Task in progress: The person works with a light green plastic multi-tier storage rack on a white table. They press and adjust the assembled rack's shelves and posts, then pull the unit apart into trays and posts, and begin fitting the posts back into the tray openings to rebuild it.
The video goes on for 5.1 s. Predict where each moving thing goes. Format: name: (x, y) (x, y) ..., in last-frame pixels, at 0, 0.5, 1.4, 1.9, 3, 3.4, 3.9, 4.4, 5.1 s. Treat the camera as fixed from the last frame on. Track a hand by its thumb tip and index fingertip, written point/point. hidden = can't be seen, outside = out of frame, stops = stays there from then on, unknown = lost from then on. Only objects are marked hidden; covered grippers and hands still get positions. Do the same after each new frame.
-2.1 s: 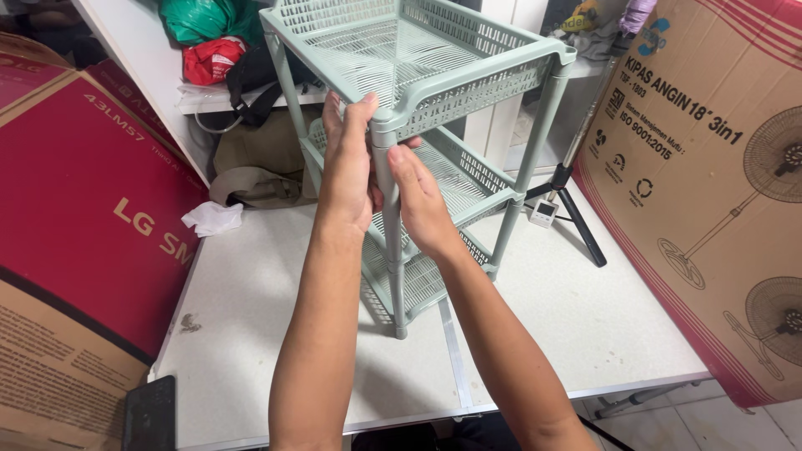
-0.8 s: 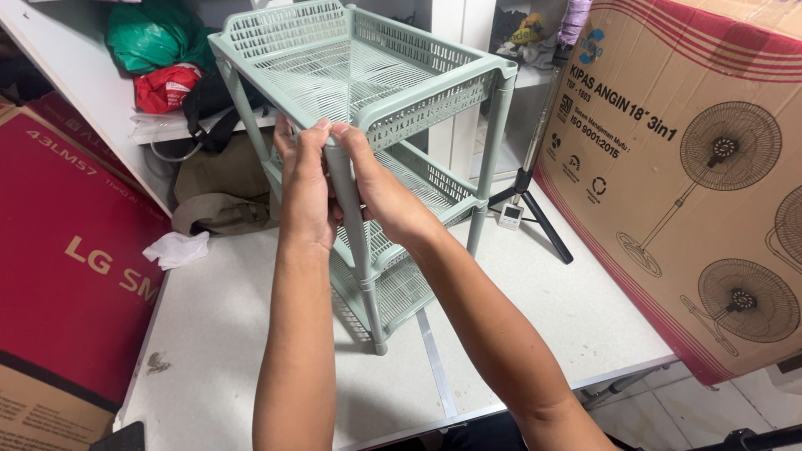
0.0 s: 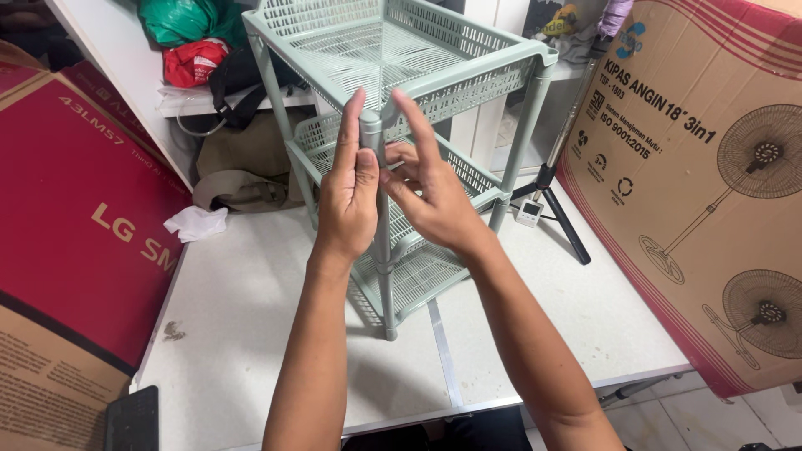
left hand: (367, 150)/(357, 97) (389, 149)/(361, 106) (396, 143)/(365, 104) (368, 129)/(361, 89) (372, 135)/(374, 100) (372, 125)/(375, 113) (370, 130)/(377, 115) (384, 124)/(377, 120) (385, 126)/(378, 119)
right hand: (386, 177)/(409, 92) (401, 167)/(374, 103) (404, 163)/(381, 105) (415, 140)/(389, 154) (389, 120)/(338, 166) (385, 120)/(350, 157) (386, 127)/(345, 142) (388, 148)/(357, 142) (394, 168)/(360, 198)

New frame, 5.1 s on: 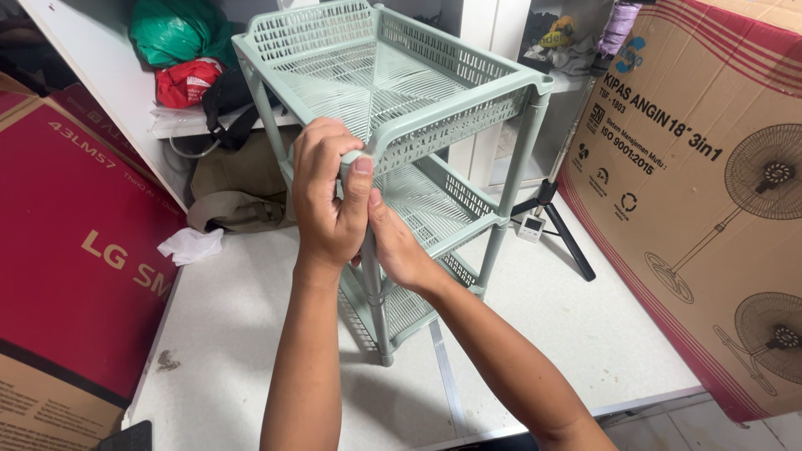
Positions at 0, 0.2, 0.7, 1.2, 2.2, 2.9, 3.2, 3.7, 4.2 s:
left hand: (366, 158)/(359, 149) (370, 166)/(359, 144) (372, 166)/(361, 145) (373, 167)/(362, 146) (348, 148)/(365, 148) (329, 188)/(312, 148) (316, 222)/(303, 221) (353, 234)/(373, 244) (360, 237)/(386, 236)
right hand: (379, 193)/(346, 223) (377, 200)/(345, 226) (379, 197)/(346, 224) (379, 196)/(348, 225) (380, 199)/(342, 220) (361, 258)/(364, 258) (356, 282)/(363, 270) (373, 287)/(374, 278) (414, 294)/(419, 273)

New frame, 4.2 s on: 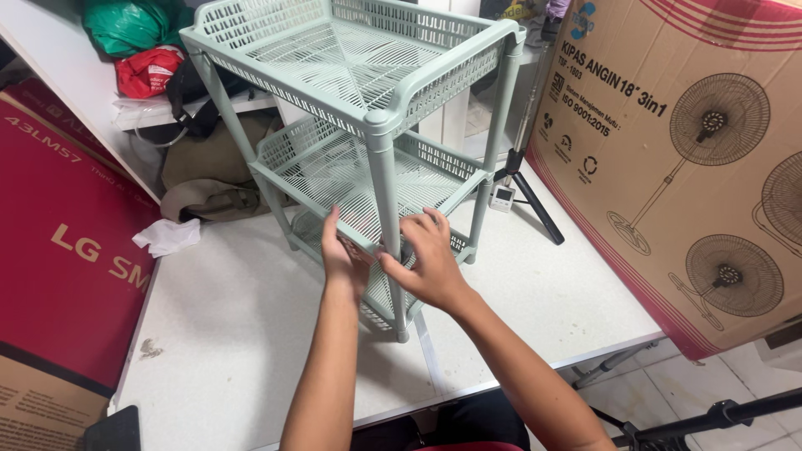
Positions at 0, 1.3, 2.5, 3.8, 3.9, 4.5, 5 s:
light green plastic three-tier rack: (363, 160) (325, 178) (352, 175) (331, 183) (331, 182) (344, 182) (345, 179)
left hand: (332, 211)/(358, 209) (360, 236)/(364, 228) (401, 219)/(400, 213) (365, 224)/(358, 213) (365, 221)/(359, 211) (397, 217)/(405, 214) (424, 253)/(416, 235)
right hand: (383, 257)/(387, 238) (438, 241)/(438, 223) (479, 181)/(479, 174) (470, 190)/(471, 169) (466, 197)/(469, 172) (465, 198)/(478, 167) (438, 210)/(432, 206)

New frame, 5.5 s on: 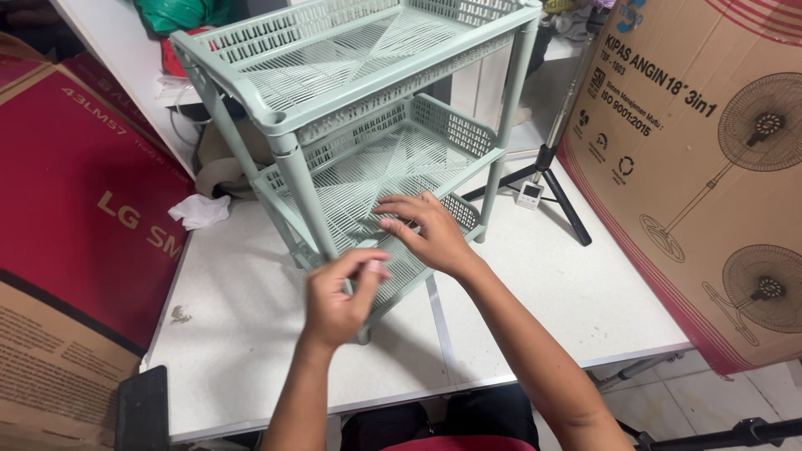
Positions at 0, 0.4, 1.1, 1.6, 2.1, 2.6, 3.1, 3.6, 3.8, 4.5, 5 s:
left hand: (375, 262)/(386, 256) (313, 231)/(293, 218) (271, 141)/(243, 113) (264, 106)/(266, 118) (262, 114)/(239, 105) (263, 120)/(246, 94) (263, 123)/(236, 113) (264, 119)/(239, 89) stops
right hand: (382, 228)/(376, 212) (371, 244)/(371, 229) (339, 146)/(318, 179) (329, 105)/(269, 170) (302, 97)/(279, 172) (299, 104)/(274, 157) (311, 109)/(285, 187) (306, 112)/(255, 169) (305, 108)/(263, 164) (307, 113)/(280, 185) (303, 108)/(276, 185)

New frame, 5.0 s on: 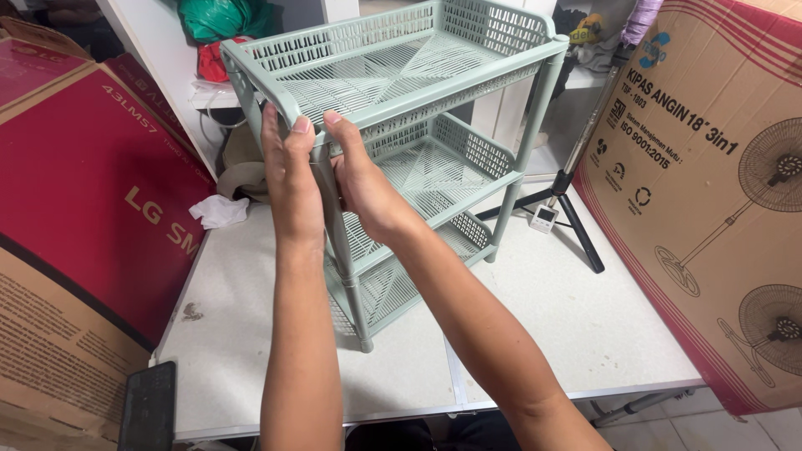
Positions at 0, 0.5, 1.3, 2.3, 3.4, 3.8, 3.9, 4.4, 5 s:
light green plastic three-tier rack: (401, 169) (405, 170) (404, 168) (406, 168) (396, 169) (392, 174) (391, 172) (383, 172) (391, 166)
left hand: (299, 128)/(278, 99) (302, 128)/(278, 94) (305, 123)/(283, 92) (296, 123)/(279, 91) (348, 252)/(334, 228) (343, 250)/(329, 222) (330, 246)/(320, 219) (295, 230)/(292, 204) (299, 230)/(268, 208)
right hand: (337, 117)/(301, 188) (340, 121)/(299, 131) (342, 120)/(292, 165) (332, 117)/(321, 183) (358, 236)/(352, 237) (396, 224)/(406, 228) (387, 227)/(391, 227) (508, 205)/(509, 202) (520, 217)/(495, 222)

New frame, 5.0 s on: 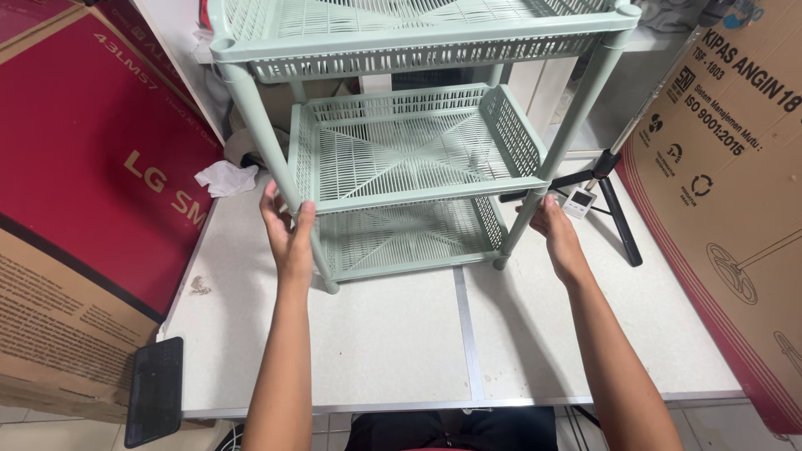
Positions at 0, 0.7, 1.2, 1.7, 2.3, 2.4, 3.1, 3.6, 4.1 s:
light green plastic three-tier rack: (414, 135) (421, 126) (419, 118) (419, 123) (414, 132) (415, 133) (428, 128) stops
left hand: (310, 204)/(276, 178) (306, 185)/(322, 211) (306, 173)/(322, 201) (315, 178)/(334, 195) (314, 184)/(333, 200) (335, 199)/(334, 203) (410, 306)/(405, 279) stops
right hand: (554, 198)/(524, 202) (561, 180)/(525, 201) (559, 169)/(521, 194) (554, 176)/(516, 195) (550, 180)/(512, 197) (550, 182)/(518, 195) (439, 313)/(453, 276) (443, 316)/(456, 279) (437, 314)/(449, 279)

